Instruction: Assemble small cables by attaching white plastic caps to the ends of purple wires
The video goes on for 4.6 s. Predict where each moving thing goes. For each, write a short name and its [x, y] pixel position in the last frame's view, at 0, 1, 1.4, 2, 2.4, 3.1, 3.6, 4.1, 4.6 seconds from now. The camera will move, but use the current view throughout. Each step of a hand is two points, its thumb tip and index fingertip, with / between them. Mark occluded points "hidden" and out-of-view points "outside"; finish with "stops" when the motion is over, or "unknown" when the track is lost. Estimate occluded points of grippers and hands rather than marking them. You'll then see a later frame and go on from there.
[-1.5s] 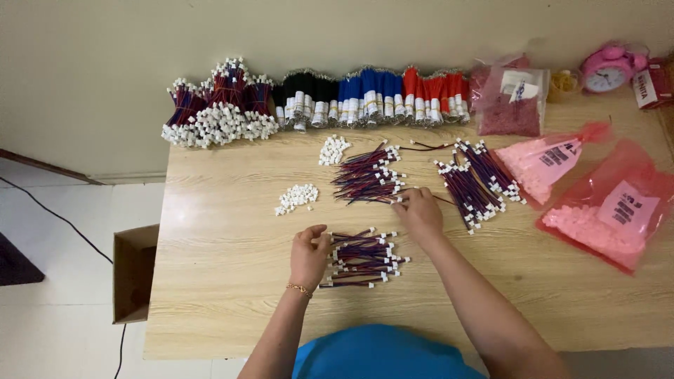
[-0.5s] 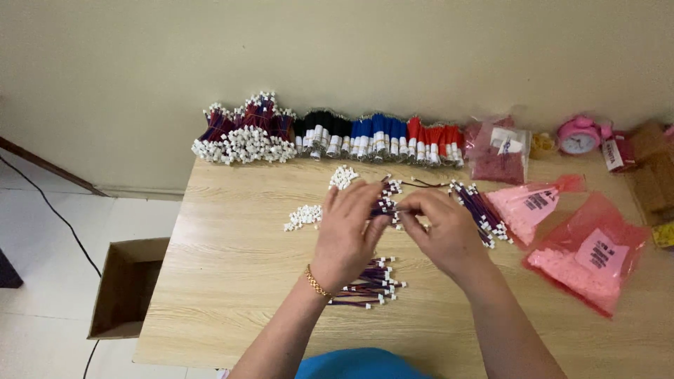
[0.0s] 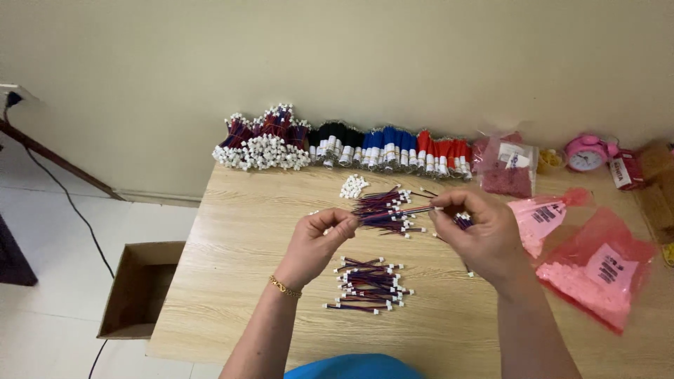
purple two-wire cable: [394, 214] [384, 218] [376, 247] [387, 239] [384, 221] [387, 237] [393, 235] [390, 233] [382, 227]
small white plastic cap: hidden hidden hidden [327, 235] [341, 219] [358, 230] [364, 230] [367, 227] [360, 219]
left hand: [356, 222]/[358, 226] [363, 219]/[366, 219] [360, 247]/[361, 249] [328, 240]/[327, 235] [344, 225]/[339, 223] [354, 233]/[360, 221] [358, 234]/[364, 221] [360, 231]/[366, 222] [353, 221]/[360, 212]
right hand: [434, 216]/[436, 205] [382, 220]/[377, 223] [371, 248]/[371, 247] [375, 239]/[376, 240] [374, 223]/[375, 224] [374, 231]/[378, 237] [379, 236]/[384, 244] [375, 230]/[377, 235] [372, 230]/[369, 227]

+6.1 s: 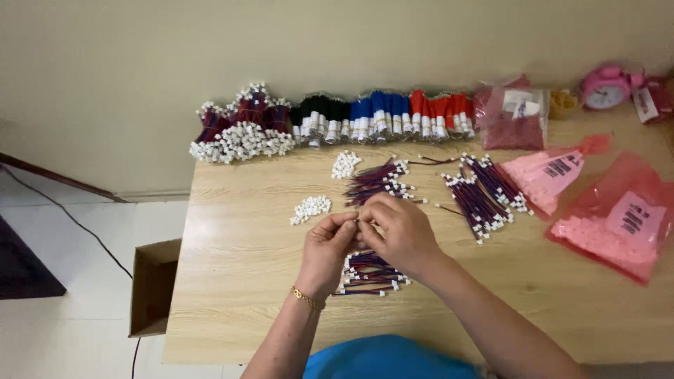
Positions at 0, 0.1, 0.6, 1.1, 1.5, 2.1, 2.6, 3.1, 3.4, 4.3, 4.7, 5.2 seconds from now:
purple two-wire cable: [374, 227] [373, 227] [361, 244] [363, 239] hidden hidden hidden hidden hidden hidden hidden hidden
small white plastic cap: [356, 219] [354, 220] [339, 245] hidden hidden hidden hidden hidden hidden hidden hidden hidden
purple two-wire cable: hidden hidden [402, 203] [413, 189] [369, 207] [372, 213] [352, 227] [361, 218] [362, 218] [357, 218] [373, 231] [384, 231]
left hand: [352, 224]/[357, 216] [350, 226]/[355, 219] [337, 250]/[335, 239] [344, 228]/[341, 212] [365, 214]/[367, 180] [328, 230]/[336, 228] [339, 231]/[341, 231] [340, 221]/[344, 215] [339, 216]/[343, 214] [335, 219]/[339, 220] [319, 240]/[316, 237] [329, 213]/[329, 210]
right hand: [358, 220]/[366, 225] [360, 221]/[365, 222] [420, 206]/[423, 196] [425, 180]/[426, 175] [390, 206]/[387, 186] [406, 210]/[409, 179] [350, 230]/[347, 228] [359, 221]/[355, 221] [357, 223]/[354, 224] [352, 219]/[349, 215] [363, 236]/[364, 238] [375, 235]/[375, 237]

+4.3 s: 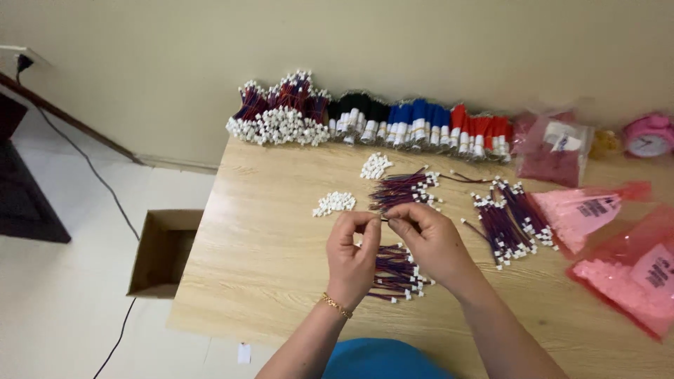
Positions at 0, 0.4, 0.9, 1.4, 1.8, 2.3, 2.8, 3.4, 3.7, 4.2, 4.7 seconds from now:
purple two-wire cable: [396, 220] [400, 236] [411, 238] [404, 233] [409, 221] [413, 234] stops
small white plastic cap: hidden hidden hidden [340, 216] [369, 204] [374, 218] [374, 217] [381, 221] [385, 224] [381, 217] [380, 216]
left hand: [375, 217]/[378, 219] [340, 235]/[337, 232] [352, 211]/[352, 207] [344, 218]/[344, 216] [364, 205]/[369, 197] [366, 217]/[376, 209] [366, 216]/[378, 208] [372, 220]/[381, 213] [378, 219]/[383, 217] [374, 215]/[381, 211] [371, 214]/[378, 210]
right hand: [391, 220]/[387, 216] [390, 239]/[389, 241] [401, 240]/[399, 242] [390, 237]/[391, 236] [396, 216]/[391, 222] [396, 228]/[399, 235] [397, 228]/[401, 237] [397, 224]/[402, 232] [398, 228]/[399, 233] [400, 224]/[400, 230] [401, 223]/[405, 232]

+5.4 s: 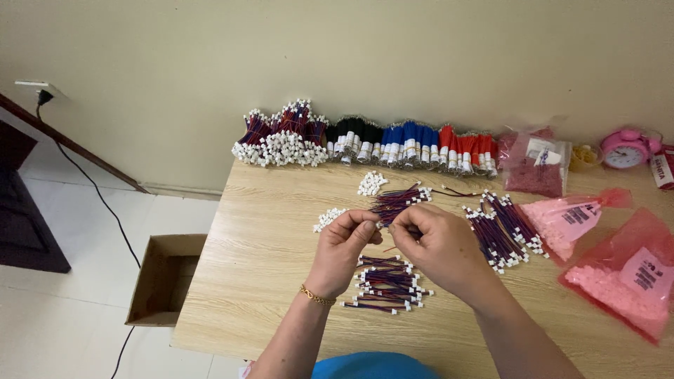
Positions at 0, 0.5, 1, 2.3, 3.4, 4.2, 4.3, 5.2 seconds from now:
purple two-wire cable: [408, 233] [409, 232] [406, 231] [405, 225] [397, 245] [381, 259] [382, 258] hidden
small white plastic cap: [379, 224] [381, 223] [384, 226] [382, 217] [381, 236] [359, 260] [361, 258] hidden
left hand: [371, 222]/[377, 217] [373, 220]/[380, 218] [377, 223]/[382, 220] [375, 214]/[381, 210] [375, 237]/[377, 238] [353, 265]/[354, 259] [355, 256]/[355, 250] [406, 224]/[415, 226]
right hand: [394, 228]/[398, 234] [398, 226]/[402, 230] [393, 226]/[396, 233] [399, 216]/[403, 223] [389, 245]/[393, 243] [422, 237]/[425, 230] [424, 232]/[426, 226] [418, 226]/[409, 217]

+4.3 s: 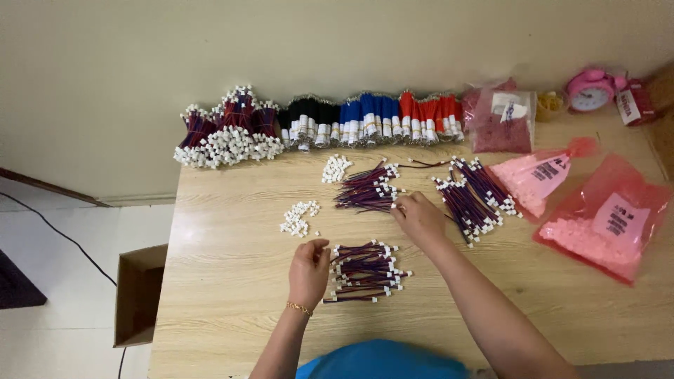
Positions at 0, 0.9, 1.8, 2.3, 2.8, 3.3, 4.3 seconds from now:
purple two-wire cable: [370, 207] [361, 224] [357, 225] [358, 221] [357, 224] [366, 215] [360, 233]
small white plastic cap: [317, 233] hidden hidden hidden hidden [315, 232] [340, 232]
left hand: [327, 251]/[326, 244] [361, 228]/[371, 228] [324, 220]/[341, 221] [337, 223]/[341, 225] [322, 224]/[325, 216] [320, 238]/[317, 232] [332, 233]/[336, 229]
right hand: [395, 213]/[396, 206] [372, 231]/[361, 222] [362, 227]/[360, 228] [358, 224]/[354, 223] [347, 226]/[349, 224] [356, 215]/[355, 218] [344, 238]/[347, 237]

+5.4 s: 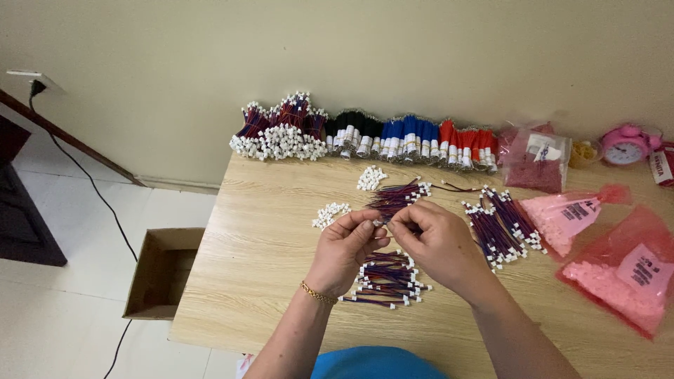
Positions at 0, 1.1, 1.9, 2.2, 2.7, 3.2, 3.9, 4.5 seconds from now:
purple two-wire cable: [403, 227] [402, 225] [401, 224] [401, 224] [398, 234] [382, 260] [384, 258] hidden
small white plastic cap: [378, 222] [380, 221] [378, 218] [380, 219] [382, 226] [360, 262] [364, 260] hidden
purple two-wire cable: hidden hidden hidden hidden hidden [402, 225] [401, 225] [411, 203]
left hand: [371, 224]/[378, 216] [374, 221]/[380, 217] [372, 219]/[378, 213] [374, 218]/[380, 213] [381, 230]/[386, 227] [358, 266]/[359, 263] [361, 266]/[364, 263] [402, 218]/[393, 189]
right hand: [393, 224]/[397, 228] [390, 222]/[390, 225] [394, 219]/[399, 227] [394, 218]/[400, 225] [388, 227]/[396, 231] [424, 236]/[431, 230] [426, 237]/[427, 231] [434, 208]/[431, 198]

